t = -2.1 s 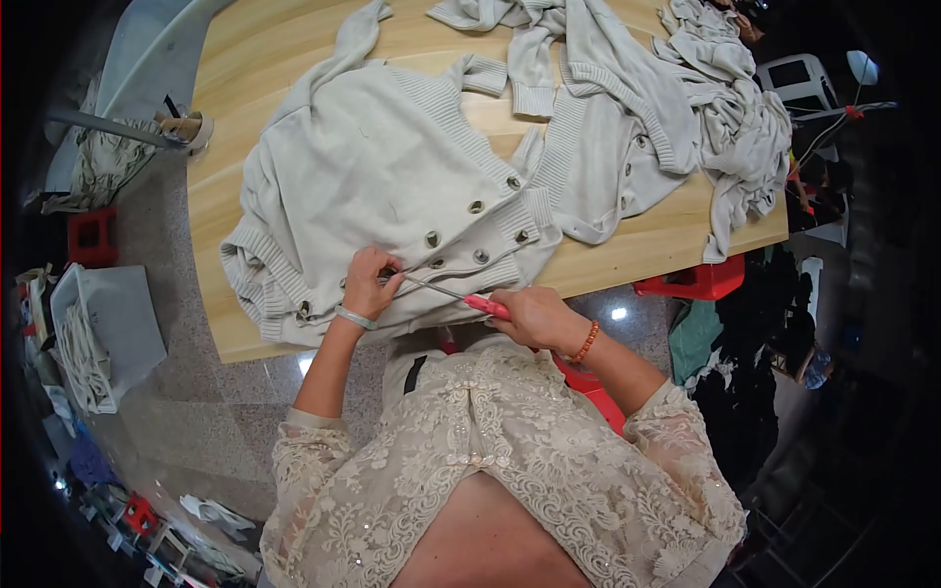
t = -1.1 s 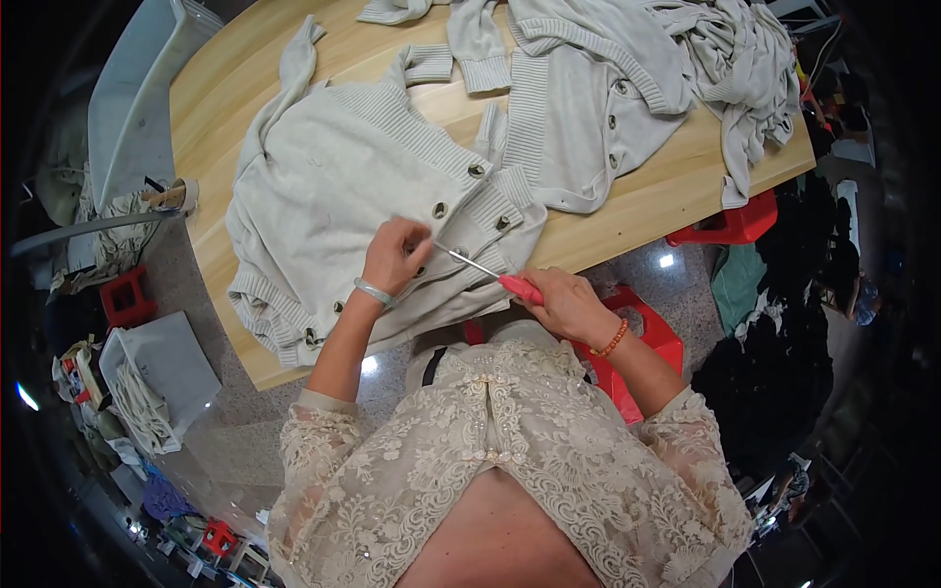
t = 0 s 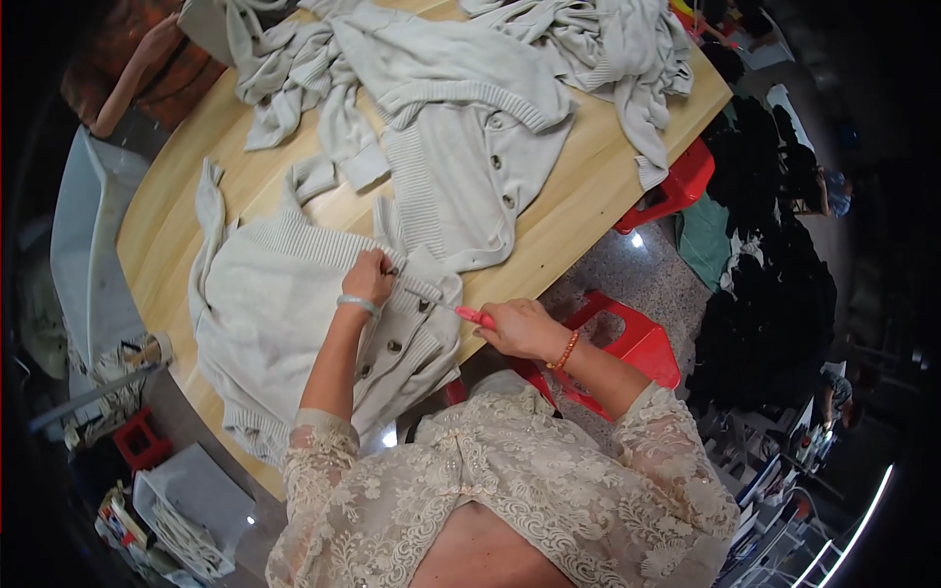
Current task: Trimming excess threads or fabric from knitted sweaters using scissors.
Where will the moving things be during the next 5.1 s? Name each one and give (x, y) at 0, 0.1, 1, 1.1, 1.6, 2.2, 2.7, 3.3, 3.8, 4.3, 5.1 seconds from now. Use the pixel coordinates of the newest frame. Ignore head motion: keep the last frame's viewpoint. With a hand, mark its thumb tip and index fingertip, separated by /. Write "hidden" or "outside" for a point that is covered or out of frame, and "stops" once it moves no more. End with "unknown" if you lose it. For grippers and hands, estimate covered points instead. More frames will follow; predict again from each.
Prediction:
red-handled tool with long metal tip: (465, 313) (471, 295) (531, 140) (540, 180) (695, 233) (471, 145) (402, 356) (348, 377) (334, 339) (632, 223) (876, 181)
light grey buttoned knit cardigan: (456, 125) (456, 125) (456, 111) (465, 123) (531, 199) (302, 374) (323, 351) (276, 358) (272, 358) (315, 356) (128, 386)
left hand: (390, 273)/(384, 267) (393, 274)/(387, 269) (414, 262)/(385, 220) (438, 243)/(406, 189) (610, 208)/(609, 205) (118, 410)/(116, 357) (266, 417)/(275, 410) (258, 418)/(264, 395) (339, 429)/(334, 396) (320, 353)/(311, 340) unknown
right hand: (482, 329)/(492, 320) (484, 312)/(496, 305) (539, 172)/(543, 154) (547, 207)/(549, 178) (661, 255)/(676, 227) (462, 188)/(466, 147) (432, 388)/(413, 345) (365, 424)/(351, 387) (358, 394)/(341, 368) (639, 253)/(570, 285) (823, 280)/(732, 191)

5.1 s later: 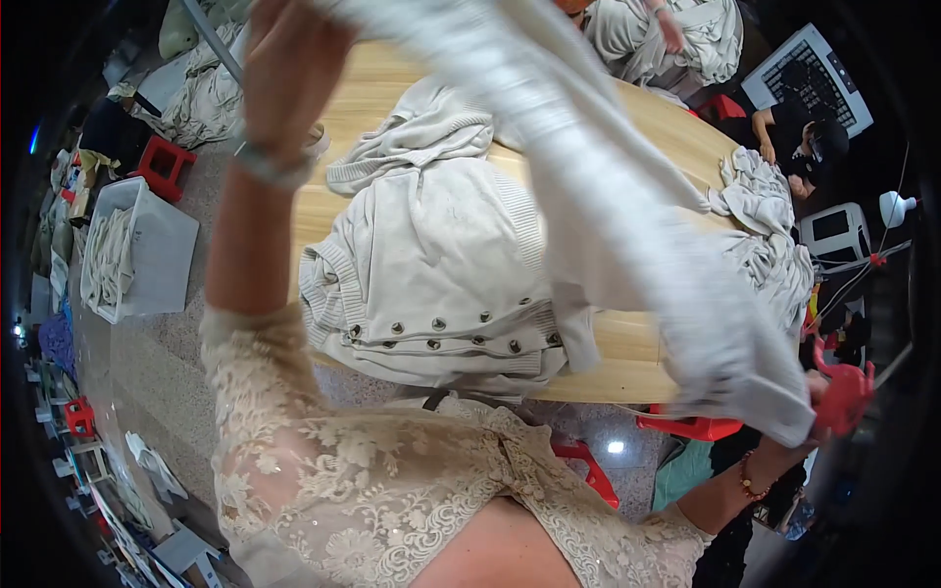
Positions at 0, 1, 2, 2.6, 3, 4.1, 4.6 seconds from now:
red-handled tool with long metal tip: (844, 397) (596, 324) (615, 333) (589, 324) (546, 336) (443, 351) (468, 309)
light grey buttoned knit cardigan: (595, 184) (451, 290) (455, 266) (444, 267) stops
left hand: outside (334, 358)/(340, 358) (556, 335)/(568, 300) (556, 336)/(567, 301) (558, 335)/(571, 298) (359, 320)/(352, 305) (327, 255)/(326, 255)
right hand: (813, 419)/(793, 385) (602, 354)/(599, 337) (626, 351)/(629, 343) (597, 345)/(606, 338) (561, 356)/(569, 346) (467, 364)/(463, 348) (474, 326)/(485, 320)

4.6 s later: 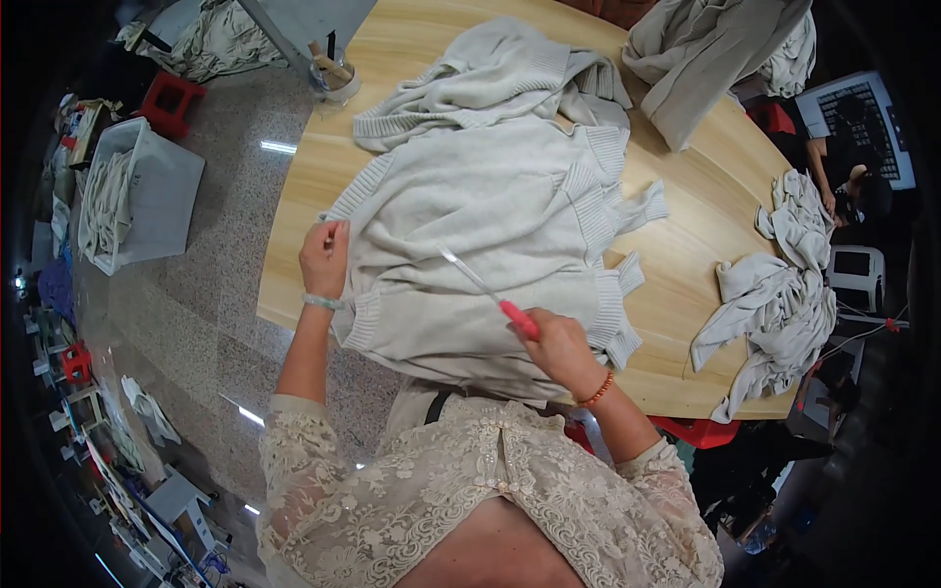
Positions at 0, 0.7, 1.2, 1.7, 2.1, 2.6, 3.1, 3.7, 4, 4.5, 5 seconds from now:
red-handled tool with long metal tip: (510, 310) (638, 208) (562, 144) (707, 215) (624, 318) (451, 344) (517, 342) (542, 358) (558, 348) (577, 357) (573, 357)
light grey buttoned knit cardigan: (478, 243) (484, 243) (485, 257) (502, 252) (482, 257) (488, 248) stops
left hand: (347, 226)/(344, 225) (441, 353)/(473, 335) (448, 382)/(466, 368) (336, 258)/(348, 243) (383, 306)/(387, 289) (377, 307)/(376, 294) (437, 300)/(434, 284) (471, 307)/(475, 275) (487, 286)/(487, 276) (528, 294)/(539, 270) (506, 288)/(514, 286)
right hand: (515, 332)/(526, 324) (612, 229)/(615, 231) (548, 174)/(567, 168) (674, 239)/(679, 253) (628, 341)/(638, 329) (475, 365)/(483, 348) (527, 364)/(531, 346) (549, 378)/(551, 362) (561, 372)/(568, 356) (577, 376)/(584, 366) (572, 382)/(582, 373)

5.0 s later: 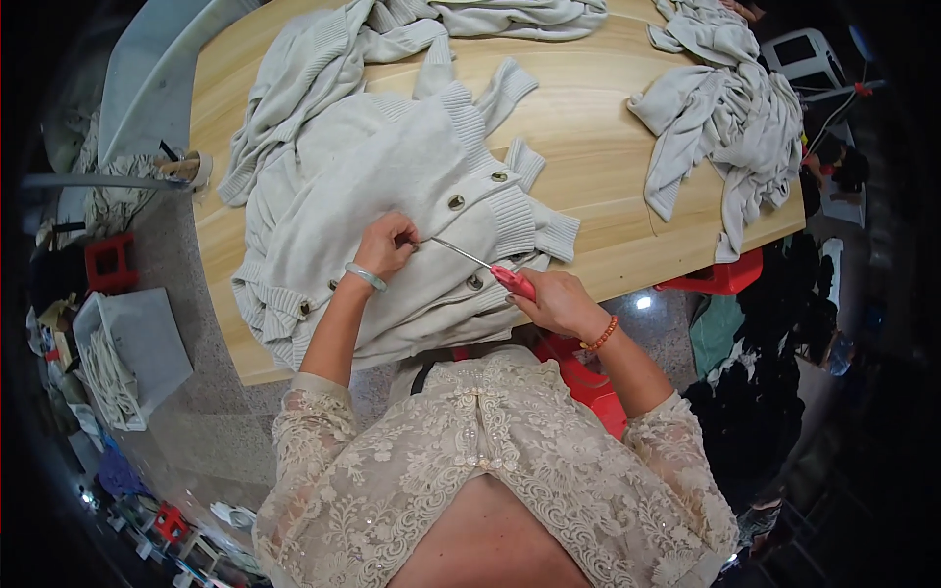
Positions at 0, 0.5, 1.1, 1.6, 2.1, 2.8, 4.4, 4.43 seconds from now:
red-handled tool with long metal tip: (503, 275) (541, 262) (538, 268) (564, 251) (571, 251) (485, 129) (549, 153) (559, 155)
light grey buttoned knit cardigan: (309, 76) (309, 76) (309, 76) (309, 76) (309, 76) (326, 70) (383, 190) (384, 191)
left hand: (407, 245)/(412, 239) (452, 216)/(450, 201) (465, 199)/(461, 189) (483, 191)/(479, 185) (500, 208)/(512, 178) (293, 111)/(293, 105) (293, 322)/(282, 312) (300, 318)/(286, 306)
right hand: (513, 300)/(523, 286) (546, 288)/(556, 277) (548, 290)/(557, 281) (566, 274)/(575, 266) (571, 274)/(582, 264) (475, 161)/(485, 154) (569, 185)/(581, 176) (575, 187)/(587, 177)

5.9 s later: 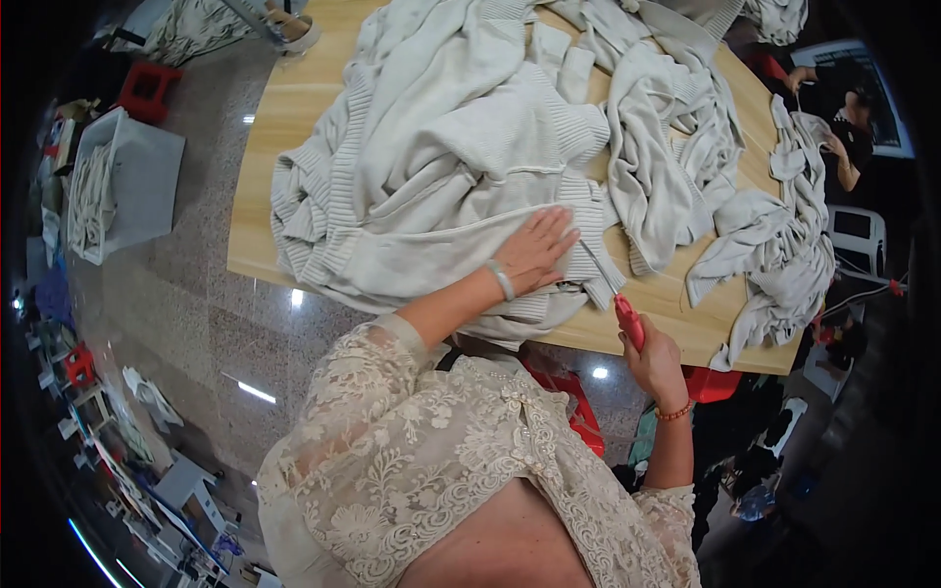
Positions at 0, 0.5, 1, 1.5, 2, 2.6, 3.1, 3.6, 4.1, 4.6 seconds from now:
red-handled tool with long metal tip: (625, 310) (500, 299) (442, 290) (432, 288) (432, 282) (530, 206) (570, 181) (576, 186) (581, 222) (632, 218)
light grey buttoned knit cardigan: (456, 154) (456, 154) (453, 156) (452, 155) (447, 149) (453, 137) (453, 137) (467, 124) (448, 140) (526, 156)
left hand: (560, 274)/(572, 230) (394, 264)/(381, 229) (335, 254)/(327, 244) (323, 258)/(319, 242) (300, 268)/(293, 243) (101, 495)/(169, 419) (333, 59)/(347, 62) (378, 71)/(373, 80) (340, 48)/(342, 54) (413, 231)/(422, 229)
right hand: (624, 335)/(632, 326) (526, 326)/(528, 309) (478, 313)/(471, 294) (462, 309)/(469, 299) (462, 304)/(459, 283) (538, 229)/(537, 207) (566, 203)/(578, 209) (561, 200)/(574, 216) (577, 241)/(590, 256) (614, 234)/(616, 241)

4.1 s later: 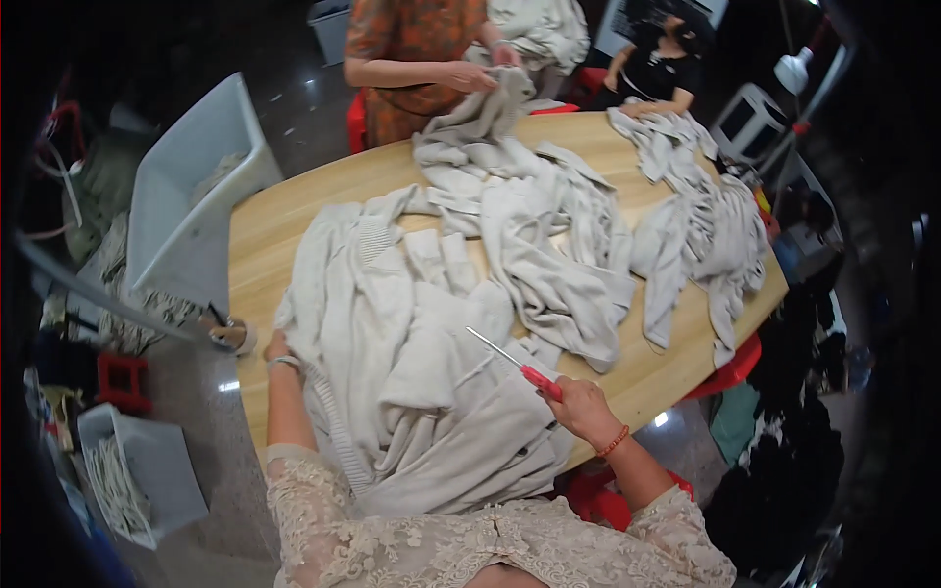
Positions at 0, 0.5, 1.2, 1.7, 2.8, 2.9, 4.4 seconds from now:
red-handled tool with long metal tip: (534, 376) (567, 348) (450, 330) (570, 361) (484, 474) (490, 470) (559, 466)
light grey buttoned knit cardigan: (404, 360) (466, 354) (437, 371) (441, 382) stops
left hand: (280, 323)/(284, 327) (420, 457)/(425, 453) (322, 435)/(325, 414) (346, 505)/(348, 490) (387, 480)/(376, 475) (391, 476)/(378, 468) (485, 441)/(479, 434)
right hand: (539, 393)/(557, 393) (561, 371)/(567, 371) (472, 366)/(475, 346) (579, 389)/(585, 371) (508, 482)/(494, 469) (516, 478)/(501, 465) (572, 480)/(573, 466)

